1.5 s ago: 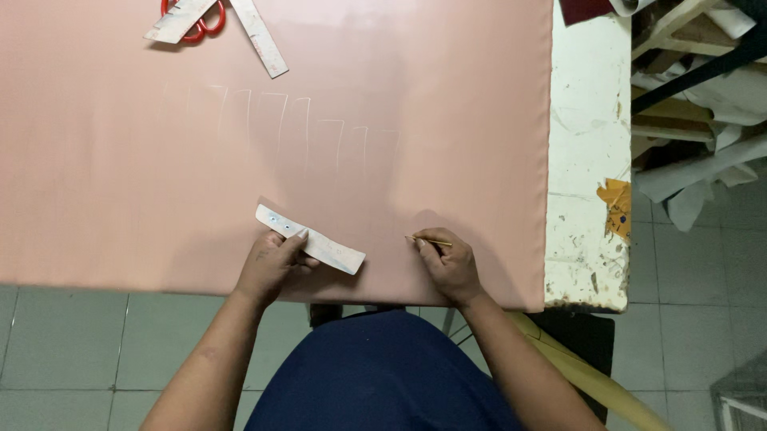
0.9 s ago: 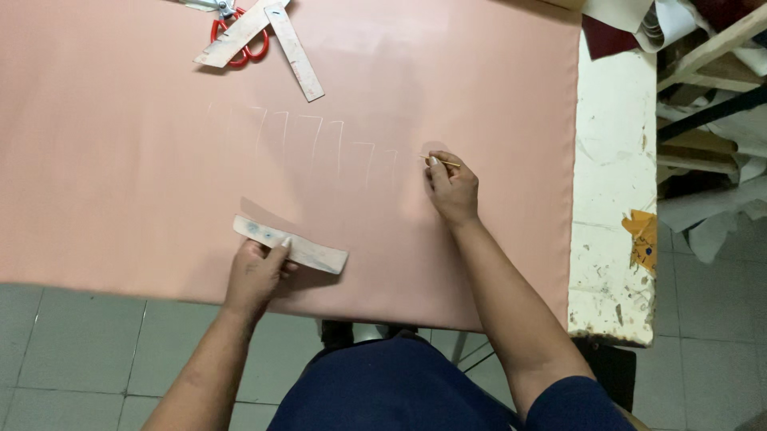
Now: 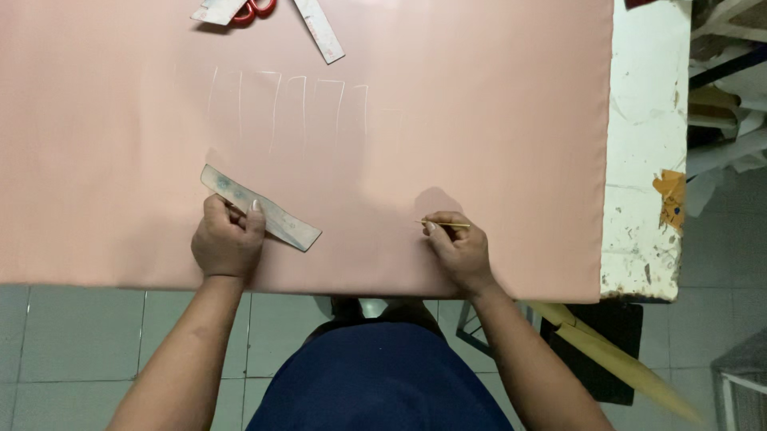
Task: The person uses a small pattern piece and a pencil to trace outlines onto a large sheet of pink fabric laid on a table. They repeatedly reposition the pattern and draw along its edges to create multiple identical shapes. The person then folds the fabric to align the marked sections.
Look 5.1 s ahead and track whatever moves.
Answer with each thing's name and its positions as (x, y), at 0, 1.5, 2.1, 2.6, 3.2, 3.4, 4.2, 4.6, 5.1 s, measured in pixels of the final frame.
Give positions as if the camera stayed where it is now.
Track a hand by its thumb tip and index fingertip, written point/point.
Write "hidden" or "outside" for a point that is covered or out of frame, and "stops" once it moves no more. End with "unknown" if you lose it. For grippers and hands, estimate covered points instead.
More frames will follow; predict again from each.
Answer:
curved cardboard pattern piece with two blue dots: (261, 210) (274, 212) (274, 215) (276, 215) (276, 216) (277, 215) (281, 220) (273, 224) (269, 221)
thin yellow pencil: (446, 224) (417, 121) (419, 144) (394, 206) (392, 205) (387, 182) (358, 89) (354, 133) (322, 190)
left hand: (261, 199)/(232, 202) (270, 207)/(242, 208) (266, 212)/(242, 207) (267, 215)/(245, 208) (267, 215)/(246, 208) (268, 216)/(247, 208) (270, 218)/(253, 212) (261, 223)/(244, 208) (257, 220)/(240, 209)
right hand: (430, 225)/(428, 220) (406, 107)/(402, 103) (409, 137)/(401, 133) (383, 207)/(378, 200) (382, 205)/(377, 201) (375, 181)/(369, 173) (344, 80)/(340, 75) (337, 132)/(333, 128) (313, 193)/(309, 189)

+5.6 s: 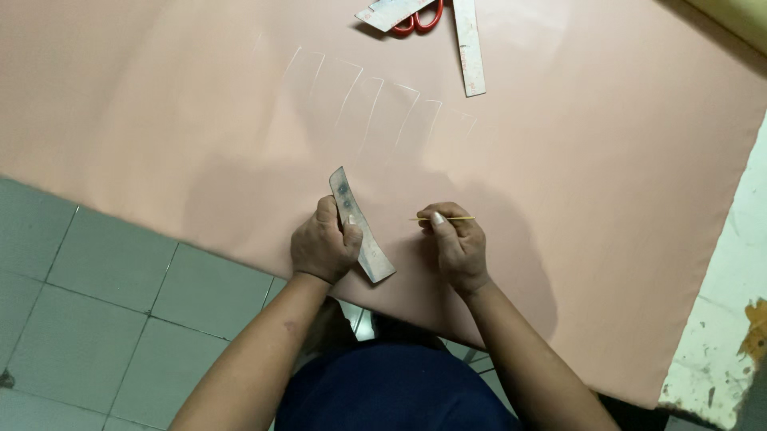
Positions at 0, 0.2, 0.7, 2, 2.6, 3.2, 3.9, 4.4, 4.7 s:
curved cardboard pattern piece with two blue dots: (358, 226) (353, 226) (268, 158) (277, 173) (270, 169) (256, 158) (262, 156) (256, 157) (255, 156)
thin yellow pencil: (445, 218) (439, 243) (444, 234) (463, 157) (377, 233) (380, 245) (467, 261) (504, 255) (512, 257)
left hand: (351, 221)/(337, 205) (346, 217)/(340, 203) (265, 152)/(257, 132) (270, 165)/(262, 146) (265, 160)/(255, 141) (253, 144)/(240, 125) (304, 204)/(275, 164) (296, 199)/(262, 160) (293, 199)/(261, 162)
right hand: (436, 216)/(423, 216) (440, 236)/(422, 244) (429, 227)/(428, 221) (457, 149)/(446, 138) (380, 253)/(387, 230) (378, 245)/(384, 220) (464, 262)/(479, 236) (504, 260)/(517, 239) (512, 260)/(528, 242)

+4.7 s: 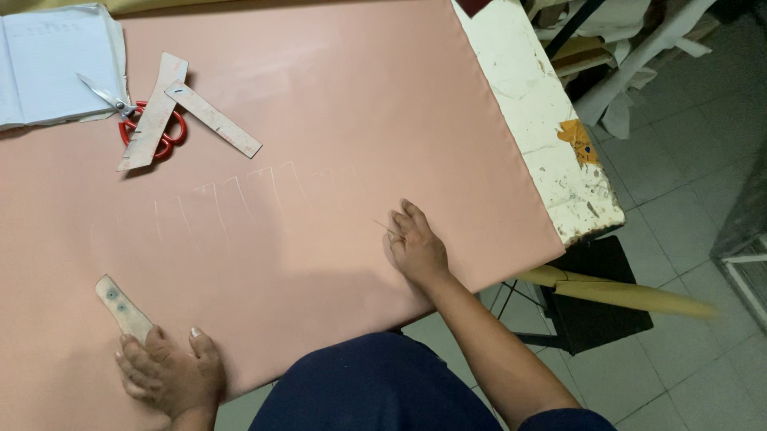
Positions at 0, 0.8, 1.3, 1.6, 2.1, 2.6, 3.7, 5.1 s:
curved cardboard pattern piece with two blue dots: (135, 323) (133, 325) (192, 309) (243, 307) (262, 302) (305, 236) (382, 211) (7, 328)
thin yellow pencil: (392, 232) (460, 203) (366, 264) (340, 300) (325, 303) hidden hidden (25, 335)
left hand: (195, 329)/(147, 322) (176, 337)/(156, 332) (199, 345)/(194, 330) (240, 346)/(233, 320) (264, 322)/(266, 308) (142, 341)/(119, 319) (97, 377)/(85, 347) outside
right hand: (393, 234)/(394, 213) (459, 200)/(465, 182) (370, 270)/(363, 261) (335, 303)/(330, 294) (315, 314)/(313, 303) (312, 259)/(317, 260) (383, 227)/(386, 234) (2, 350)/(31, 332)

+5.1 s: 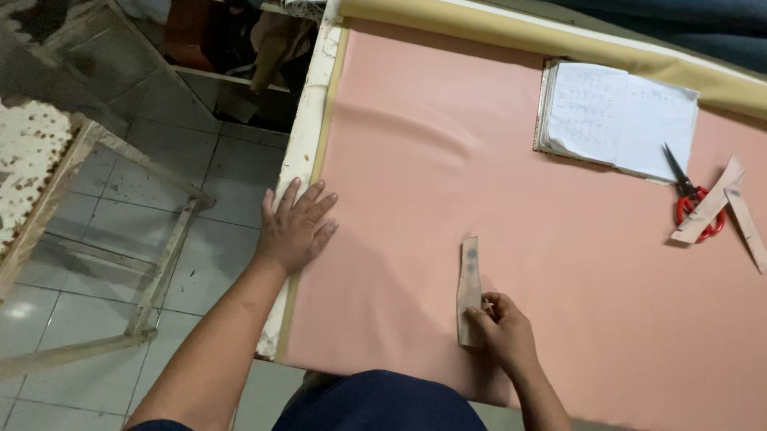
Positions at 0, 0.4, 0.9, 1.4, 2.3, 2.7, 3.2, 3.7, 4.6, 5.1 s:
curved cardboard pattern piece with two blue dots: (470, 291) (420, 246) (350, 171) (347, 169) (350, 170) (375, 154) (361, 165) (350, 169) stops
thin yellow pencil: (488, 306) (445, 266) (371, 183) (368, 198) (374, 197) (372, 199) (378, 198) (366, 198) stops
left hand: (333, 226)/(331, 197) (325, 220)/(332, 194) (319, 222)/(329, 198) (321, 208)/(330, 183) (331, 213)/(333, 181) (331, 208)/(333, 183) (328, 207)/(335, 185) (330, 210)/(333, 189) stops
right hand: (473, 310)/(481, 303) (425, 266)/(432, 259) (356, 187)/(365, 179) (361, 211)/(362, 188) (356, 197)/(366, 192) (365, 190)/(376, 187) (370, 207)/(376, 188) (355, 211)/(364, 188) stops

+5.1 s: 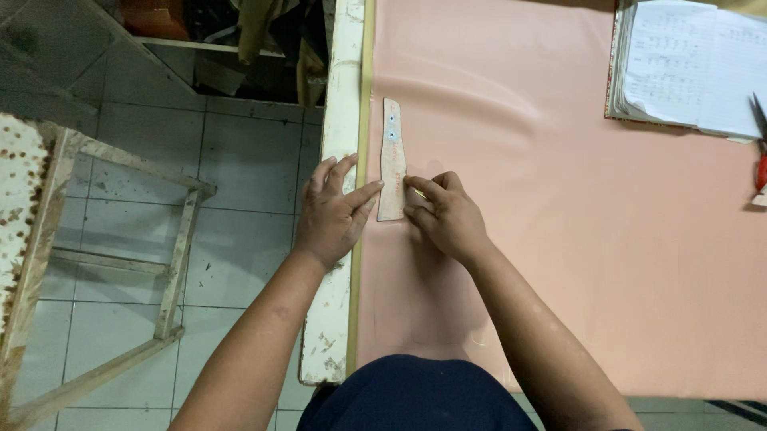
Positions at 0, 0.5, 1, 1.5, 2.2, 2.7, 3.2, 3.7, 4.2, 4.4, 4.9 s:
thin yellow pencil: (419, 193) (419, 194) (419, 194) (434, 145) (384, 183) (394, 86) (412, 142) (420, 219) (420, 159) (420, 128) (421, 109)
left hand: (372, 206)/(381, 189) (377, 210)/(380, 186) (386, 216)/(383, 183) (409, 200)/(400, 189) (424, 231)/(420, 212) (408, 172)/(390, 151) (392, 186)/(394, 184) (399, 197)/(389, 181) (395, 194)/(390, 179) (395, 188)/(390, 181) (391, 192)/(386, 185)
right hand: (410, 210)/(410, 179) (407, 213)/(412, 179) (410, 214)/(413, 179) (419, 157)/(419, 153) (380, 193)/(381, 189) (385, 85)/(386, 87) (413, 141)/(413, 139) (417, 224)/(416, 221) (420, 162)/(421, 157) (415, 127)/(415, 122) (406, 114)/(409, 113)

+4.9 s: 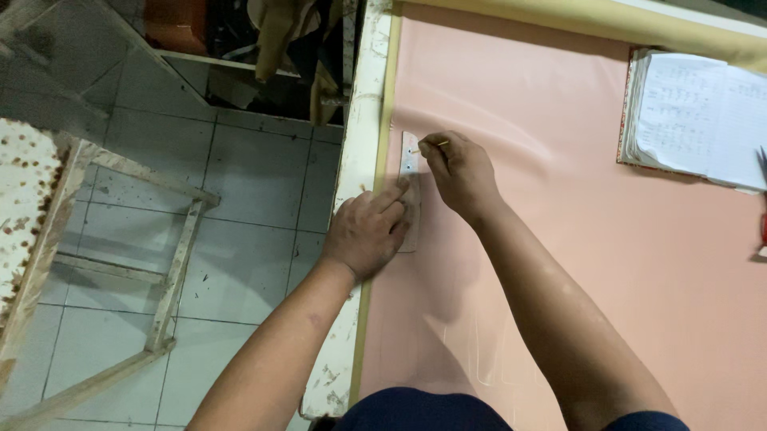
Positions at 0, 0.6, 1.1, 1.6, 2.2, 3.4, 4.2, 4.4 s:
curved cardboard pattern piece with two blue dots: (411, 188) (411, 188) (436, 168) (438, 195) (437, 193) stops
thin yellow pencil: (439, 144) (442, 144) (492, 100) (475, 154) (459, 204) hidden (461, 198) (459, 166)
left hand: (405, 223)/(400, 215) (404, 222)/(402, 215) (395, 213)/(386, 187) (401, 224)/(409, 202) (427, 229)/(420, 181) (424, 231)/(421, 193) (425, 231)/(435, 204) (423, 240)/(427, 207)
right hand: (425, 148)/(426, 146) (434, 152)/(429, 143) (471, 119)/(469, 112) (439, 250)/(443, 233) (447, 228)/(453, 193) (445, 228)/(454, 193) (455, 201)/(455, 191) (460, 172)/(458, 165)

